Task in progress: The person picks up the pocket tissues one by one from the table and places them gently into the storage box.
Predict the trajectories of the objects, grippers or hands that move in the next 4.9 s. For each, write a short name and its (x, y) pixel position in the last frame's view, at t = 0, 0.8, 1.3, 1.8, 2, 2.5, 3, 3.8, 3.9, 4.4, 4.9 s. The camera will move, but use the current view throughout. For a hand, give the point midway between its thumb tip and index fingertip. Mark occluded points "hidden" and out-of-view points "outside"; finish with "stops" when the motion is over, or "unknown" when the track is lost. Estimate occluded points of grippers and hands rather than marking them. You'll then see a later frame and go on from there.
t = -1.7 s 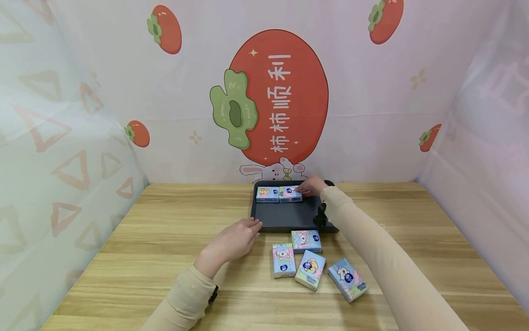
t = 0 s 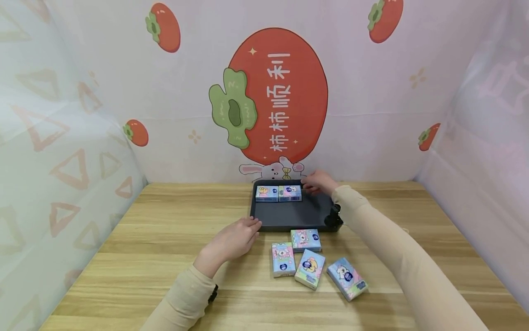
right hand: (300, 184) (305, 188) (312, 200) (319, 215) (321, 221) (325, 236) (329, 247) (334, 265) (333, 266) (335, 271) (336, 271)

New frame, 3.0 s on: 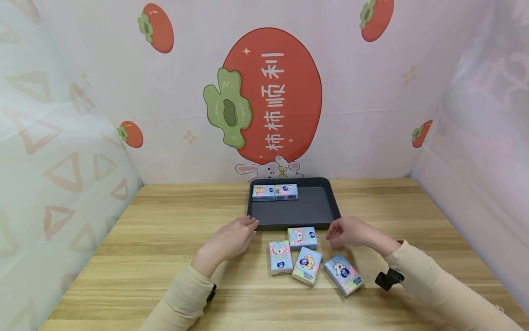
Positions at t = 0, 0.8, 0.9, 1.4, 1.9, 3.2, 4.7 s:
blue pocket tissue pack with white cartoon character: (343, 275) (343, 275) (343, 275) (343, 275) (343, 275) (343, 268) (338, 231)
right hand: (325, 244) (330, 262) (330, 263) (332, 267) (332, 268) (330, 261) (340, 226)

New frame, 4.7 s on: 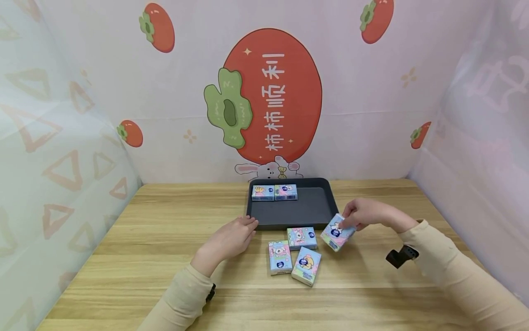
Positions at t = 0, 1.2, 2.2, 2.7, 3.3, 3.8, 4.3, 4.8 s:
blue pocket tissue pack with white cartoon character: (337, 232) (330, 206) (324, 196) (323, 192) (319, 189) (315, 187) (313, 188) (310, 189)
right hand: (339, 226) (336, 202) (329, 195) (327, 191) (323, 188) (319, 186) (316, 186) (314, 186)

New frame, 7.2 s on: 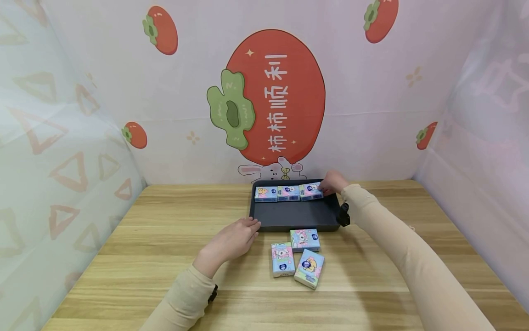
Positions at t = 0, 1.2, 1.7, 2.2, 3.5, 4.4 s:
right hand: (318, 189) (319, 190) (320, 189) (317, 188) (310, 202) (307, 226)

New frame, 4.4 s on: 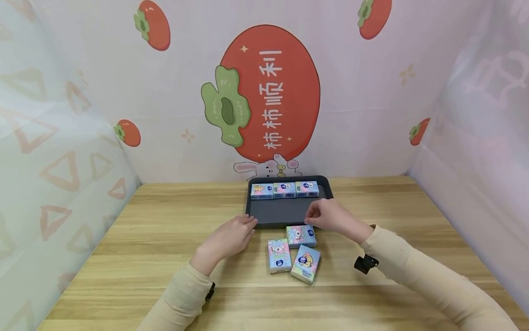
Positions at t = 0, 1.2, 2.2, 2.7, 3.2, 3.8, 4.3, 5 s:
right hand: (303, 223) (305, 250) (301, 262) (302, 262) (302, 261) (302, 262) (301, 264) (304, 258)

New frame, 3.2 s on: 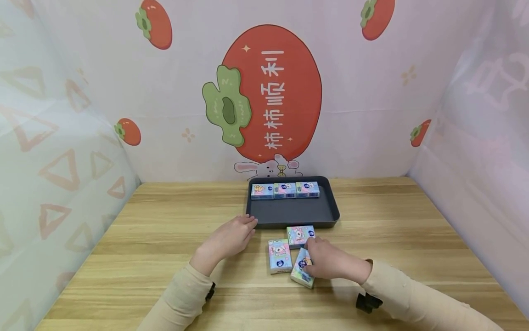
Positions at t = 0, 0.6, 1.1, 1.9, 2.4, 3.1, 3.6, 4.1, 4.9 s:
blue pocket tissue pack with yellow cartoon character: (305, 267) (304, 268) (305, 270) (307, 270) (309, 266) (312, 253) (312, 237) (305, 225) (297, 210)
right hand: (302, 262) (303, 263) (301, 265) (305, 259) (306, 256) (310, 244) (311, 229) (307, 218) (299, 205)

